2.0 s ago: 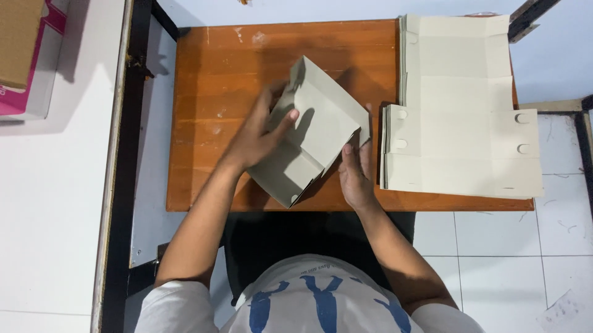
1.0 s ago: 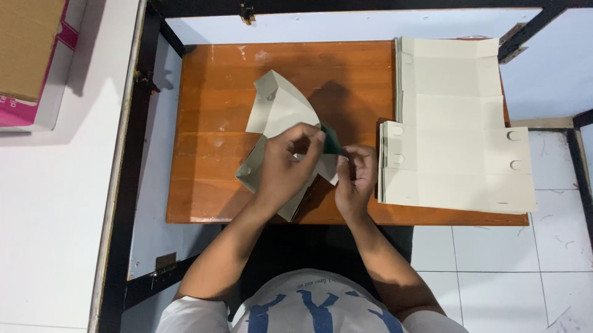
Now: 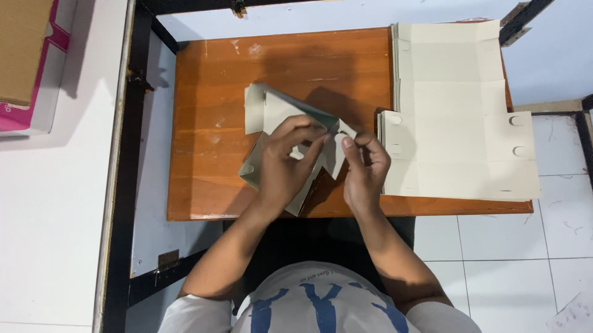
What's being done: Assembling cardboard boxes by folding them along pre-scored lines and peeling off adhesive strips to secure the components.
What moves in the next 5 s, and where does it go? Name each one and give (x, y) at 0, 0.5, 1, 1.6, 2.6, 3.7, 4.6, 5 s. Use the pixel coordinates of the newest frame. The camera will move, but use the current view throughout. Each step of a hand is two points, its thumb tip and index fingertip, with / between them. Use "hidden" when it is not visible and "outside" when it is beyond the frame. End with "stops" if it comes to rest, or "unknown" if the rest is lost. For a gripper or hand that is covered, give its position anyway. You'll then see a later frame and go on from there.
green and white printed cardboard box: (289, 137) (287, 137) (287, 138) (290, 135) (285, 137) (284, 138) (273, 146) (297, 146)
left hand: (325, 136)/(328, 133) (323, 153)/(318, 145) (323, 153)/(321, 146) (325, 157)/(323, 148) (311, 153)/(311, 151) (315, 160)/(321, 153) (312, 164)/(312, 160) (286, 183)/(274, 108)
right hand: (347, 141)/(348, 154) (328, 149)/(338, 162) (332, 152)/(340, 164) (333, 160)/(338, 166) (333, 159)/(337, 166) (322, 155)/(329, 161) (310, 160)/(325, 137) (293, 101)/(278, 89)

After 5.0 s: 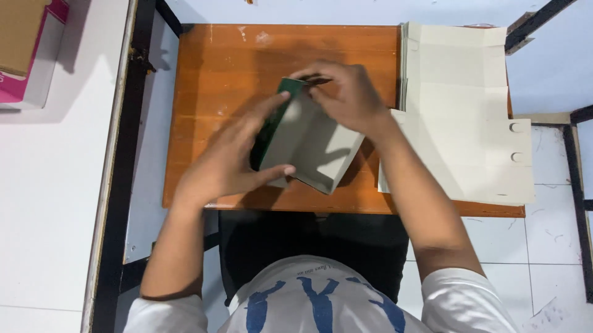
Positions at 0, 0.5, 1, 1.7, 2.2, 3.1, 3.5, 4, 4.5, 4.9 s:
green and white printed cardboard box: (308, 137) (309, 135) (315, 135) (313, 135) (310, 136) (297, 130) (293, 112) (296, 143) (299, 150) (298, 149)
left hand: (296, 173)/(288, 96) (260, 146)/(271, 123) (285, 171)/(278, 179) (284, 171)/(285, 179) (281, 188)/(275, 179) (265, 141)/(251, 126) (252, 117)/(258, 123) (255, 147)/(267, 121) (273, 199)/(260, 126) (285, 181)/(273, 131)
right hand: (305, 91)/(291, 77) (282, 181)/(280, 180) (301, 171)/(290, 187) (296, 164)/(289, 186) (285, 182)/(289, 181) (319, 90)/(324, 92) (338, 106)/(342, 97) (338, 139)/(322, 114) (330, 176)/(313, 134) (311, 175)/(297, 150)

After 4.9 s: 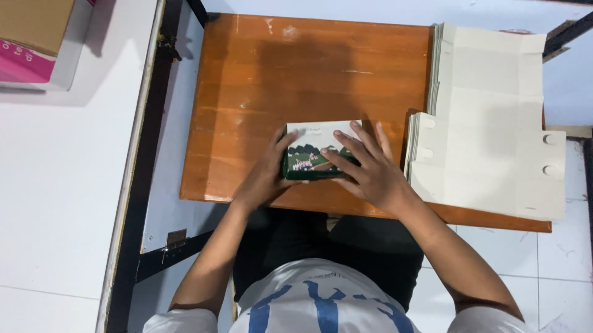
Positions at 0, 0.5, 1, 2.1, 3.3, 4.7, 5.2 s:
green and white printed cardboard box: (322, 150) (319, 146) (322, 144) (319, 184) (324, 144) hidden hidden
left hand: (305, 181)/(299, 131) (297, 173)/(278, 143) (317, 193)/(305, 145) (244, 213)/(240, 201) (316, 173)/(332, 139) unknown
right hand: (333, 177)/(321, 151) (317, 173)/(308, 155) (325, 174)/(322, 141) (415, 223)/(410, 223) (409, 219)/(416, 196) (346, 203)/(344, 201) (358, 195)/(359, 192)

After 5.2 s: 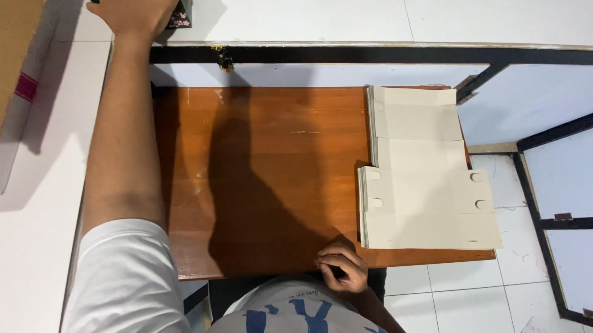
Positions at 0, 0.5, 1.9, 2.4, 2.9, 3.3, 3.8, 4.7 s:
flat box blank with green underside: (423, 168) (423, 168) (436, 165) (501, 86) (288, 178) (275, 200) (282, 185) (280, 173)
right hand: (321, 264)/(322, 261) (397, 264)/(399, 229) (482, 179)/(481, 179) (547, 106)/(547, 114) (302, 259)/(292, 251) (283, 296)/(274, 251) (315, 255)/(303, 242) (247, 245)/(252, 197)

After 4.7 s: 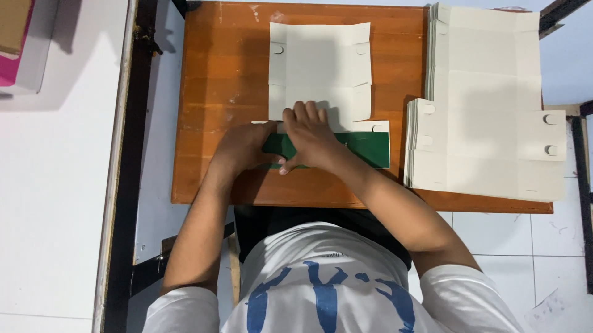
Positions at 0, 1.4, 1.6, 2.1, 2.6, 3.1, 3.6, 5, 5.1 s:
left hand: (278, 163)/(277, 135) (277, 164)/(279, 138) (274, 161)/(279, 140) (322, 219)/(327, 182) (350, 196)/(345, 145) (347, 184)/(347, 156) (332, 192)/(336, 153) (304, 190)/(306, 174) (303, 191)/(298, 164)
right hand: (281, 175)/(290, 125) (362, 170)/(373, 125) (369, 170)/(365, 128) (378, 170)/(369, 170) (353, 175)/(351, 157) (366, 200)/(362, 193) (326, 190)/(347, 163) (318, 196)/(311, 164) (315, 197)/(308, 168)

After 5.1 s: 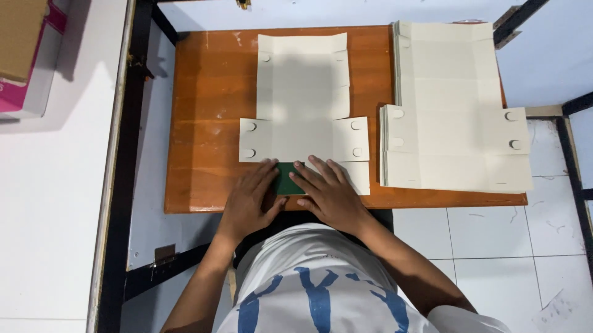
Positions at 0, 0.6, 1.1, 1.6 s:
left hand: (286, 197)/(279, 172) (288, 211)/(275, 177) (278, 205)/(277, 186) (287, 193)/(290, 166)
right hand: (297, 202)/(289, 175) (295, 196)/(290, 174) (300, 195)/(295, 174) (330, 164)/(353, 128)

